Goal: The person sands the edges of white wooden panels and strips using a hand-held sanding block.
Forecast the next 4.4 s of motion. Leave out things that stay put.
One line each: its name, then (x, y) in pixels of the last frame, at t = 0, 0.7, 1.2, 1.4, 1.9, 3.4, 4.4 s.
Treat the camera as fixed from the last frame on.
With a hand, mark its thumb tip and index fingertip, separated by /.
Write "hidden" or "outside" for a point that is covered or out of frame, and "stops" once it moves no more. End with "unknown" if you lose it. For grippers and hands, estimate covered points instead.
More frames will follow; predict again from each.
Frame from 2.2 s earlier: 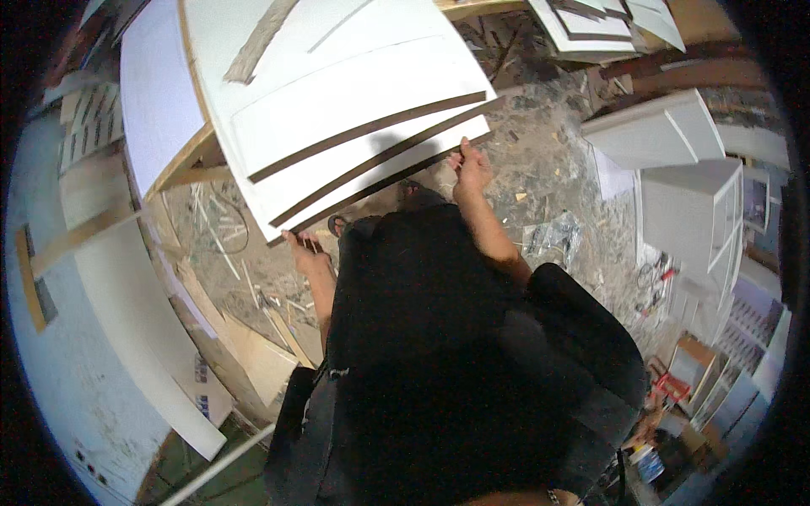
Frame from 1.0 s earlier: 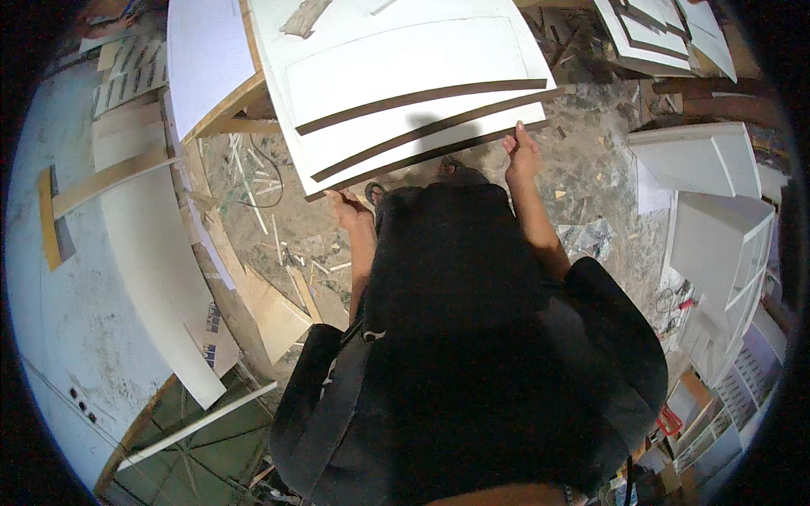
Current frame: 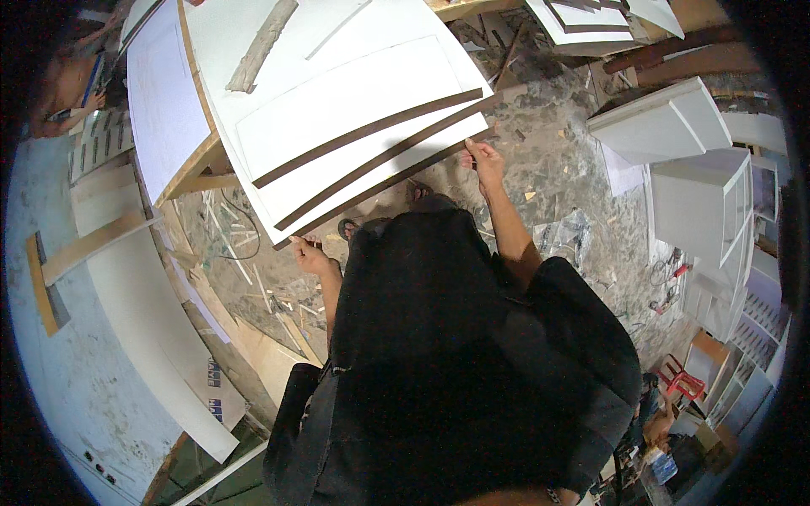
left hand: (291, 237)/(306, 240) (291, 229)/(305, 233) (294, 227)/(305, 229) (296, 225)/(307, 229) (297, 224)/(309, 227) (330, 202)/(363, 197) (343, 205)/(354, 200)
right hand: (469, 142)/(469, 149) (465, 135)/(468, 148) (467, 136)/(470, 146) (470, 129)/(478, 141) (470, 134)/(484, 143) (406, 184)/(400, 161) (398, 184)/(387, 175)

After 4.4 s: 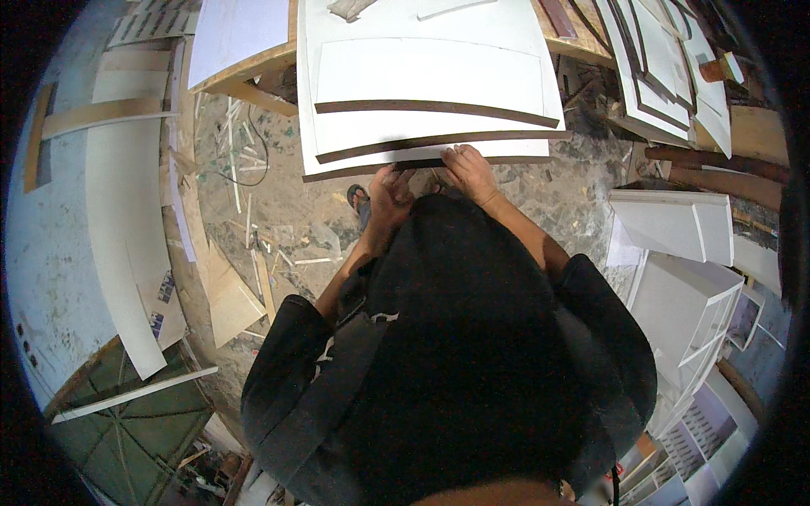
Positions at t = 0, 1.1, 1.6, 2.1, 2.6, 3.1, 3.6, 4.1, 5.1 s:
left hand: (392, 165)/(403, 166) (374, 172)/(381, 172) (377, 159)/(391, 173) (378, 161)/(388, 175) (380, 161)/(388, 172) (375, 163)/(388, 177) (374, 163)/(382, 176) stops
right hand: (449, 169)/(444, 156) (480, 163)/(471, 162) (478, 159)/(473, 164) (478, 161)/(472, 167) (502, 156)/(500, 163) (498, 157)/(499, 165) (509, 159)/(500, 162) (530, 158)/(523, 165) (538, 155)/(533, 162)

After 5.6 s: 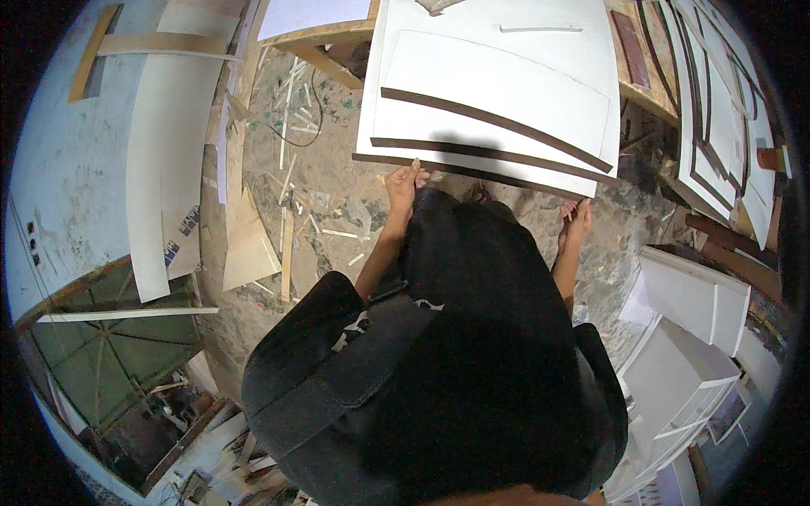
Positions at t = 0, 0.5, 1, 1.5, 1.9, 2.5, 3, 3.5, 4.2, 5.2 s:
cloth-wrapped sanding block: (438, 5) (438, 5) (438, 5) (438, 5) outside (529, 185) (474, 167) (495, 180) (447, 153) (390, 159)
left hand: (417, 161)/(420, 172) (386, 152)/(392, 166) (381, 151)/(384, 163) (377, 159)/(360, 159) (367, 165)/(360, 158) (372, 159)/(376, 154) (370, 146)/(374, 146) (371, 142)/(376, 143) (369, 146)/(375, 154) (372, 143)/(377, 152)
right hand: (586, 201)/(577, 202) (585, 201)/(577, 204) (585, 202)/(579, 207) (596, 199)/(604, 209) outside (507, 166)/(533, 160) (466, 173)/(475, 177) (479, 175)/(477, 185) (435, 154)/(433, 167) (397, 163)/(395, 170)

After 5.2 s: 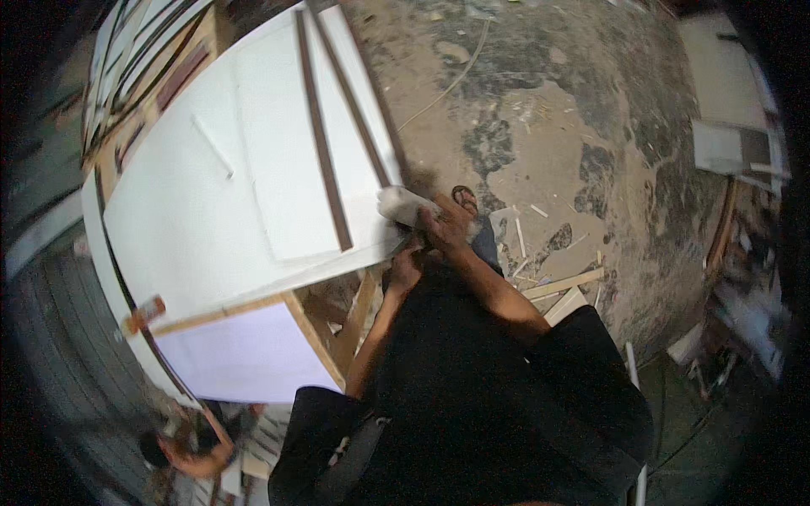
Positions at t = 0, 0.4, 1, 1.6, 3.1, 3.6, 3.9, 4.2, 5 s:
cloth-wrapped sanding block: (424, 214) (399, 160) (345, 4) (353, 46) (424, 168) (437, 251) (402, 166) (343, 15) (402, 121)
left hand: (414, 240)/(422, 230) (434, 253)/(431, 244) (417, 252)/(427, 244) (415, 248)/(432, 238) (400, 239)/(421, 224) (406, 253)/(413, 239) (427, 251)/(401, 248) (431, 252)/(419, 255) (385, 240)/(406, 213)
right hand: (420, 201)/(430, 201) (398, 156)/(413, 150) outside (348, 42)/(362, 40) (420, 177)/(429, 175) (431, 255)/(442, 241) (395, 168)/(411, 150) (330, 11)/(351, 9) (400, 114)/(411, 112)

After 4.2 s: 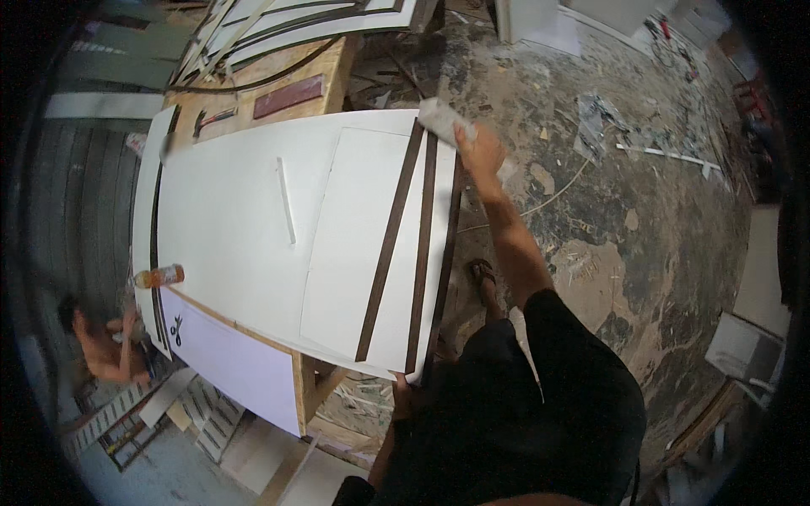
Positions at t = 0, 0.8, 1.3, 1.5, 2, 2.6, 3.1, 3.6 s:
cloth-wrapped sanding block: (462, 134) (455, 272) (441, 345) (425, 348) (464, 165) (463, 175) (418, 365) (424, 323)
left hand: (420, 375)/(410, 370) (390, 351)/(419, 336) (404, 345)/(426, 335) (396, 357)/(414, 344) (381, 367)/(408, 355) (376, 362)/(406, 352) (388, 343)/(407, 335) (386, 352)/(406, 346)
right hand: (452, 129)/(472, 131) (458, 270)/(469, 265) (444, 348)/(450, 344) (429, 346)/(443, 341) (458, 159)/(473, 164) (455, 166)/(468, 173) (414, 363)/(429, 357) (423, 326)/(439, 319)

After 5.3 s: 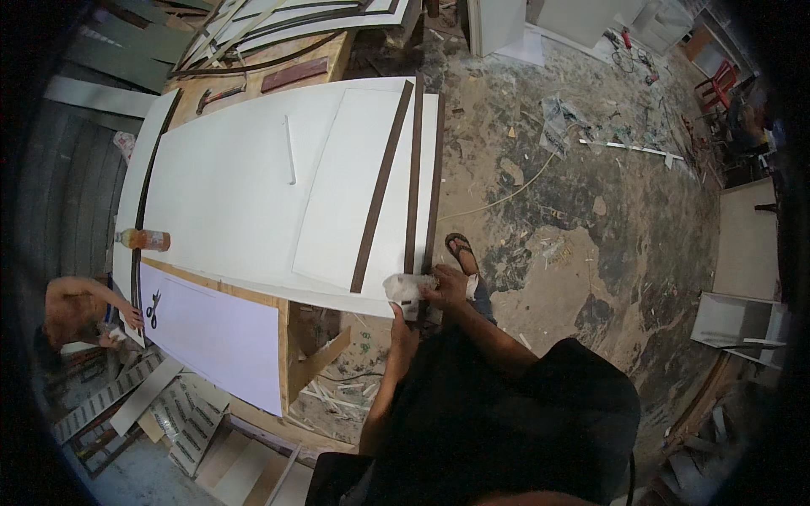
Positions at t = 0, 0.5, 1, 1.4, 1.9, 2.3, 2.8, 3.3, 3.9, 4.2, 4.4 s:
cloth-wrapped sanding block: (424, 288) (443, 100) (429, 273) (441, 189) (425, 281) (413, 319) (427, 207) (453, 92) (435, 248) (428, 290) (439, 291)
left hand: (399, 312)/(408, 305) (390, 323)/(417, 321) (362, 321)/(381, 303) (370, 306)/(391, 287) (365, 305)/(391, 282) (373, 311)/(393, 295) (368, 309)/(384, 293) (370, 321)/(385, 312) (370, 301)/(379, 291) (374, 295)/(390, 286) (399, 285)/(417, 280)
right hand: (416, 286)/(432, 274) (440, 93)/(451, 103) (426, 269)/(435, 257) (442, 182)/(447, 193) (431, 281)/(434, 280) (411, 316)/(426, 308) (421, 207)/(438, 203) (448, 93)/(450, 94) (441, 238)/(449, 236) (434, 290)/(437, 288) (447, 287)/(443, 283)

